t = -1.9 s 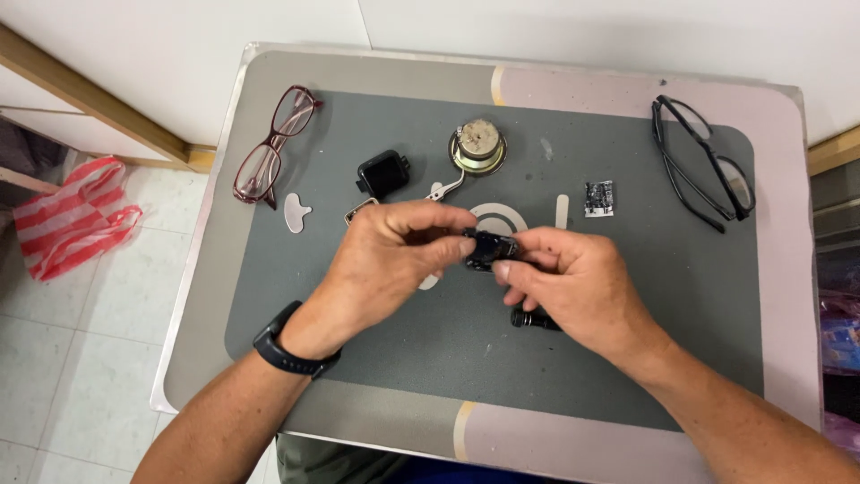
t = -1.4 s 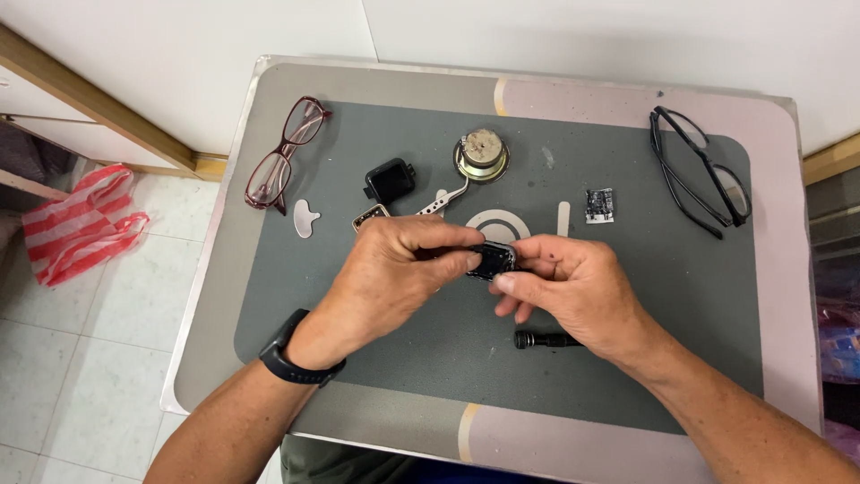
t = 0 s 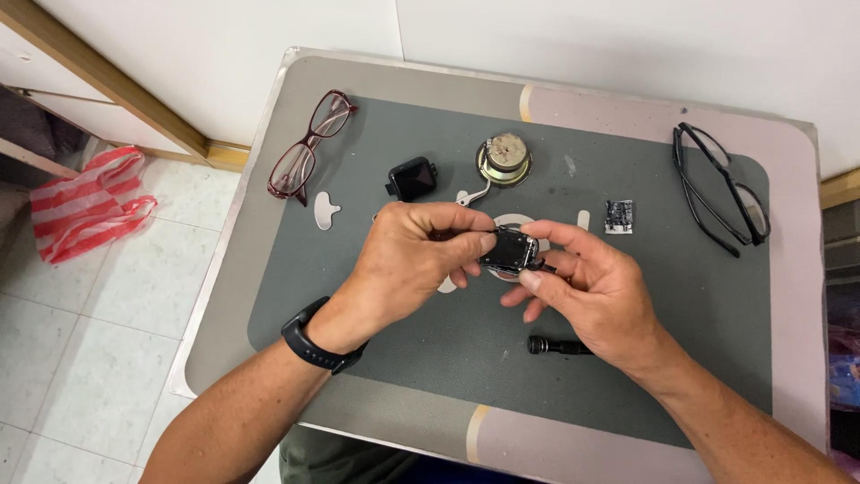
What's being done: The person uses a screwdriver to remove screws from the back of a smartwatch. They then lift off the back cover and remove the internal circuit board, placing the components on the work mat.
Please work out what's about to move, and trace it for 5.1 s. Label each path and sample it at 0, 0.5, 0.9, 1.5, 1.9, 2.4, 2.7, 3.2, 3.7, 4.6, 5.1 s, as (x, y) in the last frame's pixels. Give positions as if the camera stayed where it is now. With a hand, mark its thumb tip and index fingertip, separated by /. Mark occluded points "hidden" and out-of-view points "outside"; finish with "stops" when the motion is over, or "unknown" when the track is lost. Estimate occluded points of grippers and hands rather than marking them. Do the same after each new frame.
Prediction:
black opened smartwatch body: (511, 250) (512, 258) (519, 263) (529, 265) (541, 259) (547, 248) (544, 261) (544, 274) (546, 261) (547, 256) (543, 253)
left hand: (482, 244)/(490, 229) (490, 252)/(503, 239) (500, 252)/(514, 238) (530, 278)/(521, 289) (522, 274)/(539, 245) (532, 266)/(532, 260) (523, 259)/(509, 261) (528, 273)/(529, 273) (527, 266)/(531, 239) (548, 272)/(541, 278) (519, 258)/(533, 264)
right hand: (526, 280)/(524, 227) (520, 287)/(517, 231) (524, 292)/(520, 235) (542, 295)/(529, 250) (541, 284)/(540, 244) (546, 266)/(544, 233) (543, 273)/(539, 240) (546, 285)/(525, 250) (555, 278)/(540, 233) (573, 257)/(545, 233) (571, 245)/(533, 245)

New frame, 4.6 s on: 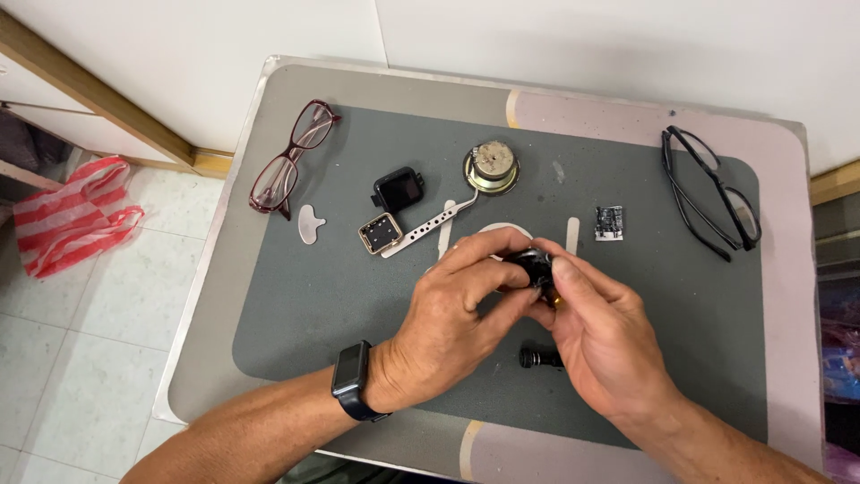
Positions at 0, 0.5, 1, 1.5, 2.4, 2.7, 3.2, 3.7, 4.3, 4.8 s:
black opened smartwatch body: (535, 268) (531, 263) (523, 273) (521, 274) (526, 275) (528, 277) (533, 282) (531, 296) (533, 290) (536, 279)
left hand: (535, 286)/(529, 292) (507, 270)/(521, 275) (504, 279)/(515, 268) (503, 275)/(510, 259) (504, 277)/(482, 285) (510, 277)/(471, 281) (509, 283)/(484, 313) (514, 288)/(504, 305) (519, 296)/(533, 300) (514, 289)/(513, 288)
right hand: (562, 266)/(533, 241) (560, 254)/(521, 254) (550, 268)/(519, 246) (546, 270)/(509, 244) (515, 306)/(518, 248) (516, 300)/(508, 257) (529, 299)/(525, 243) (524, 315)/(527, 256) (545, 284)/(531, 265) (539, 307)/(532, 260)

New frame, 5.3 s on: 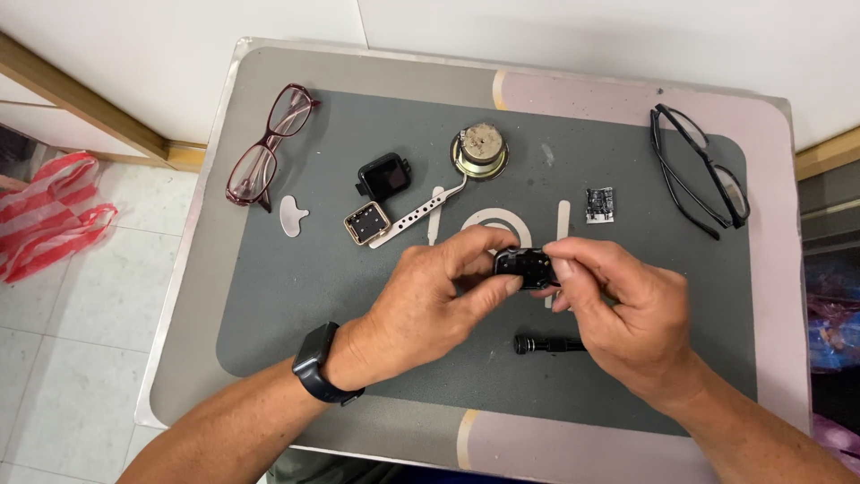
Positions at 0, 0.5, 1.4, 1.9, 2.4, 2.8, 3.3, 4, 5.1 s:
black opened smartwatch body: (525, 266) (521, 263) (522, 255) (528, 252) (499, 247) (489, 239) (486, 240) (493, 241) (500, 241)
black precision screwdriver: (555, 344) (555, 344) (555, 344) (555, 344) (555, 344) (563, 373) (573, 282) (511, 306) (584, 294)
left hand: (512, 282)/(514, 256) (514, 276)/(516, 253) (514, 271)/(515, 246) (516, 270)/(525, 237) (499, 258)/(506, 221) (489, 246)/(488, 219) (489, 246)/(497, 221) (496, 245)/(514, 203) (506, 250)/(531, 210)
right hand: (562, 262)/(551, 250) (555, 264)/(541, 269) (547, 285)/(556, 271) (554, 272)/(554, 220) (598, 333)/(592, 298) (594, 385)/(599, 353) (634, 272)/(629, 258) (539, 278)/(548, 264) (559, 260)/(554, 247)

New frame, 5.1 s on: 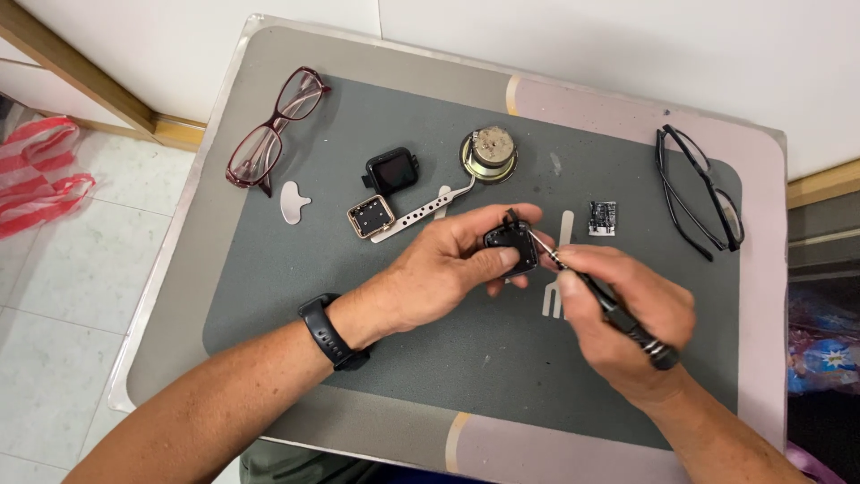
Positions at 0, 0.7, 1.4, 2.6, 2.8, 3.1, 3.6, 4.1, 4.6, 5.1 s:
black opened smartwatch body: (511, 247) (511, 231) (505, 230) (496, 252) (496, 252) (515, 270) (554, 253) (554, 266) stops
black precision screwdriver: (611, 308) (648, 295) (591, 315) (572, 283) (547, 333) stops
left hand: (516, 256)/(543, 219) (499, 240)/(534, 207) (511, 247)/(529, 202) (487, 204)/(545, 221) (490, 208)/(549, 219) (511, 225)/(562, 216) (531, 264)/(523, 291) (534, 276)/(554, 271) (535, 278)/(557, 266) (527, 274)/(550, 258)
right hand: (569, 271)/(565, 257) (595, 254)/(598, 235) (546, 279)/(552, 268) (545, 285)/(572, 291) (551, 270)/(561, 270) (515, 291)/(510, 293) (548, 270)/(541, 272) (558, 272)/(552, 294) (548, 274)/(544, 289) (545, 272)/(541, 290)

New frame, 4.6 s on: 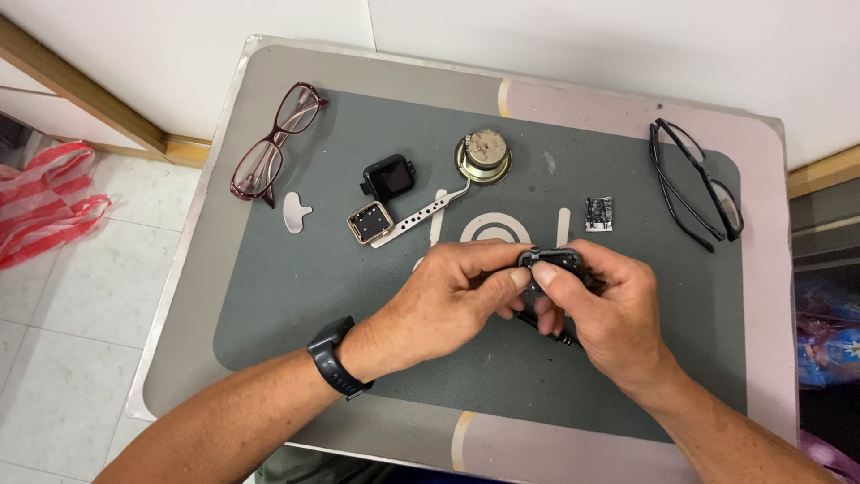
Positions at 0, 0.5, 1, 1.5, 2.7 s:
black opened smartwatch body: (551, 265) (547, 265) (505, 244) (530, 241) (521, 267)
left hand: (527, 274)/(548, 262) (520, 272)/(542, 254) (481, 235)/(494, 232) (493, 262)/(488, 274) (404, 222)/(407, 262)
right hand: (542, 270)/(539, 285) (539, 268)/(536, 287) (546, 252)/(540, 231) (527, 259)/(529, 223) (595, 276)/(565, 264)

